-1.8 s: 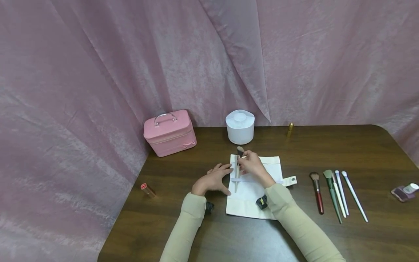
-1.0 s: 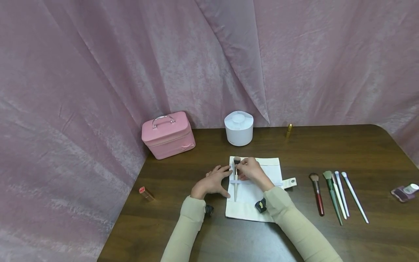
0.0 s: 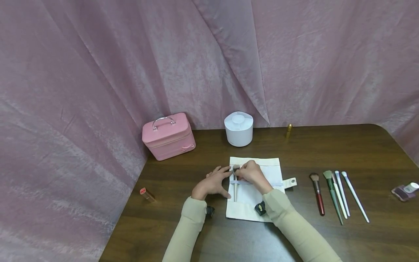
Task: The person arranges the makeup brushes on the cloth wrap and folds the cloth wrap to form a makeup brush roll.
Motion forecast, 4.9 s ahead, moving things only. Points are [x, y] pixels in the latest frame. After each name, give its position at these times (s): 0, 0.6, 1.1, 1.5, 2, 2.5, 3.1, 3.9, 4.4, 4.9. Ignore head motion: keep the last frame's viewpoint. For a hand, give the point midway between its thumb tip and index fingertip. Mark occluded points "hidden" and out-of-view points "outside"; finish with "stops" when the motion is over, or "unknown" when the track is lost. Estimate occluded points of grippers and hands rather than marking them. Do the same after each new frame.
red-handled makeup brush: [318, 194] [318, 194] [318, 194] [318, 194] [318, 194] [318, 194] [317, 195] [315, 191] [304, 177] [292, 166]
right hand: [236, 175] [237, 179] [239, 170] [247, 164] [270, 166] [293, 168] [313, 182] [311, 175] [301, 162] [293, 154]

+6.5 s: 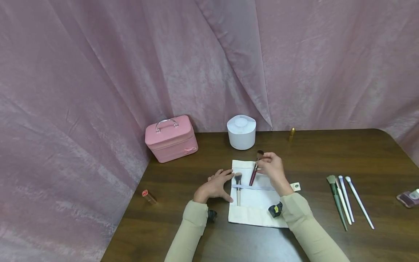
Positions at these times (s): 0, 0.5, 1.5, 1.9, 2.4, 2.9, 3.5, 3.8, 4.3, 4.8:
red-handled makeup brush: [255, 168] [253, 170] [250, 181] [249, 186] [249, 190] stops
right hand: [257, 159] [253, 160] [248, 170] [248, 174] [249, 179] [250, 181] [262, 170] [276, 168] [304, 172] [323, 178]

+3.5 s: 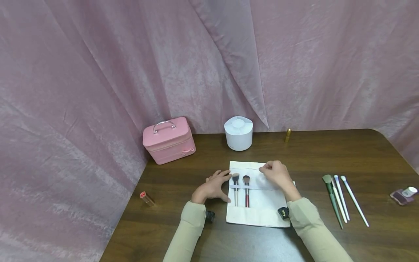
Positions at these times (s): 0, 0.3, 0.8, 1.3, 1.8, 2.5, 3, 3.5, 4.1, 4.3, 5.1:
green makeup brush: [334, 202] [334, 202] [334, 202] [334, 202] [334, 202] [331, 202] [313, 194] [293, 181] [280, 165] [277, 163] [263, 173]
right hand: [259, 170] [273, 168] [300, 171] [319, 178] [327, 184] [325, 188] [307, 177] [292, 166] [282, 156] [280, 155] [265, 162]

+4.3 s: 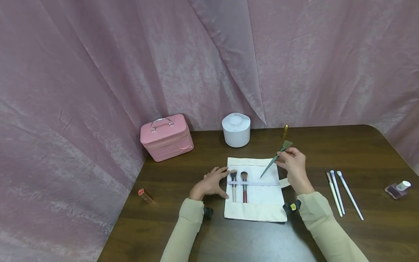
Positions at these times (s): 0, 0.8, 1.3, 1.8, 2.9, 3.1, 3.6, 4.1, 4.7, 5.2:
green makeup brush: [274, 159] [261, 169] [256, 175] [255, 180] [254, 189] stops
right hand: [277, 152] [262, 158] [255, 162] [253, 169] [256, 177] [255, 177] [262, 161] [278, 158] [301, 166] [320, 175]

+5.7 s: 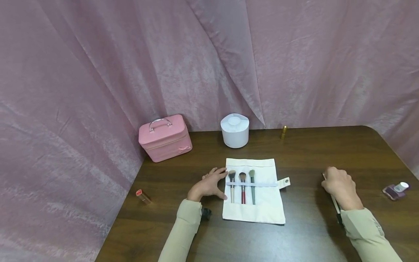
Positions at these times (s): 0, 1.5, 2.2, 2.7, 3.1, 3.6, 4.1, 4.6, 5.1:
slim cream makeup brush with dark tip: [333, 198] [301, 179] [279, 169] [270, 165] [268, 167] [262, 169] [261, 176] [261, 182] [260, 188]
right hand: [325, 181] [297, 166] [279, 159] [273, 156] [268, 158] [260, 161] [258, 164] [258, 168] [257, 173]

